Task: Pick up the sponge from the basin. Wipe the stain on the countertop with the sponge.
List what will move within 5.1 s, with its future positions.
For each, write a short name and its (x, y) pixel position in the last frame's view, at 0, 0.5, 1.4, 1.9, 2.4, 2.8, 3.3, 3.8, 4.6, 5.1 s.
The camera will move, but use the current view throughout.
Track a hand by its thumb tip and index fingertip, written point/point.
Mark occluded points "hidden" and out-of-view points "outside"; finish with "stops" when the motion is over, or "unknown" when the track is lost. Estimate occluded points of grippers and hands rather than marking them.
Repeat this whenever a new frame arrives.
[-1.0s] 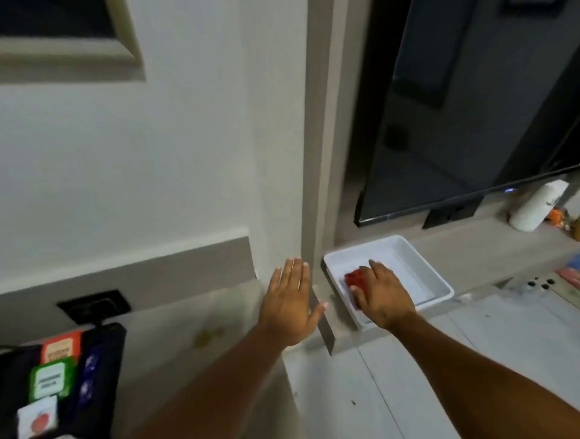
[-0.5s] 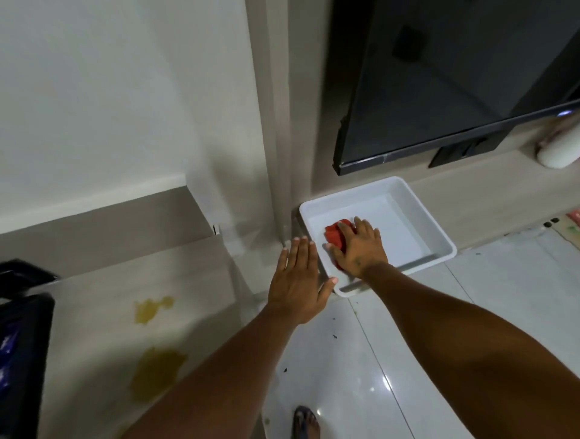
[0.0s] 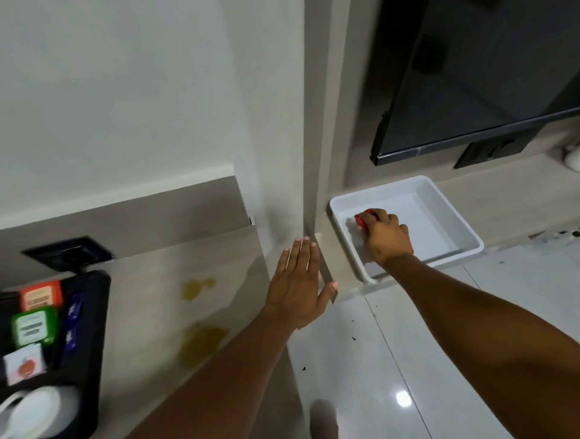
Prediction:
red sponge: (364, 220) (255, 375) (252, 338) (232, 299) (213, 271) (208, 254) (152, 260) (146, 272) (131, 347) (166, 319)
left hand: (335, 281)/(312, 243) outside/(202, 373) outside/(135, 422) stops
right hand: (360, 235)/(362, 220) (248, 395)/(251, 365) (240, 355)/(249, 333) (222, 317)/(228, 300) (205, 283)/(210, 271) (201, 265)/(206, 256) (148, 272)/(150, 263) (143, 283)/(144, 275) (138, 363)/(129, 357) (171, 334)/(164, 326)

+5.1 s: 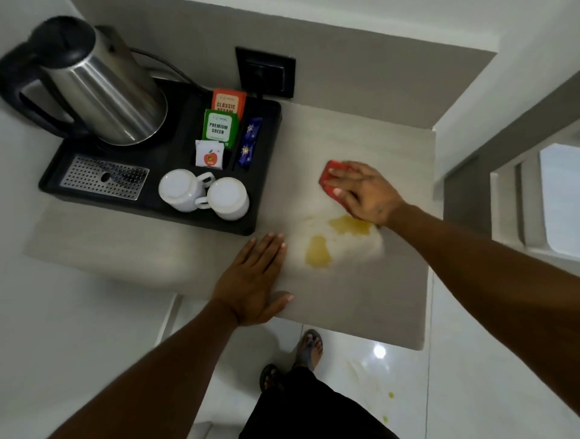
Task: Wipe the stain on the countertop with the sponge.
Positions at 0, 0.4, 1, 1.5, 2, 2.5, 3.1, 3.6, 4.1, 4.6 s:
red sponge: (335, 177) (335, 174) (329, 212) (360, 187) (316, 180) (326, 211) (406, 238) (394, 238) (372, 214) (327, 219)
left hand: (289, 291)/(281, 243) (290, 290)/(281, 242) (282, 289)/(267, 244) (275, 294)/(269, 244) (267, 297)/(263, 241) (265, 298)/(260, 242) (282, 301)/(279, 249) (264, 296)/(263, 245) (276, 289)/(267, 240) (276, 289)/(266, 242)
right hand: (338, 192)/(328, 183) (332, 188)/(325, 179) (326, 228)/(319, 215) (347, 196)/(349, 188) (305, 192)/(306, 182) (321, 225)/(320, 213) (388, 242)/(394, 233) (376, 243)/(384, 233) (365, 230)/(362, 216) (310, 236)/(315, 219)

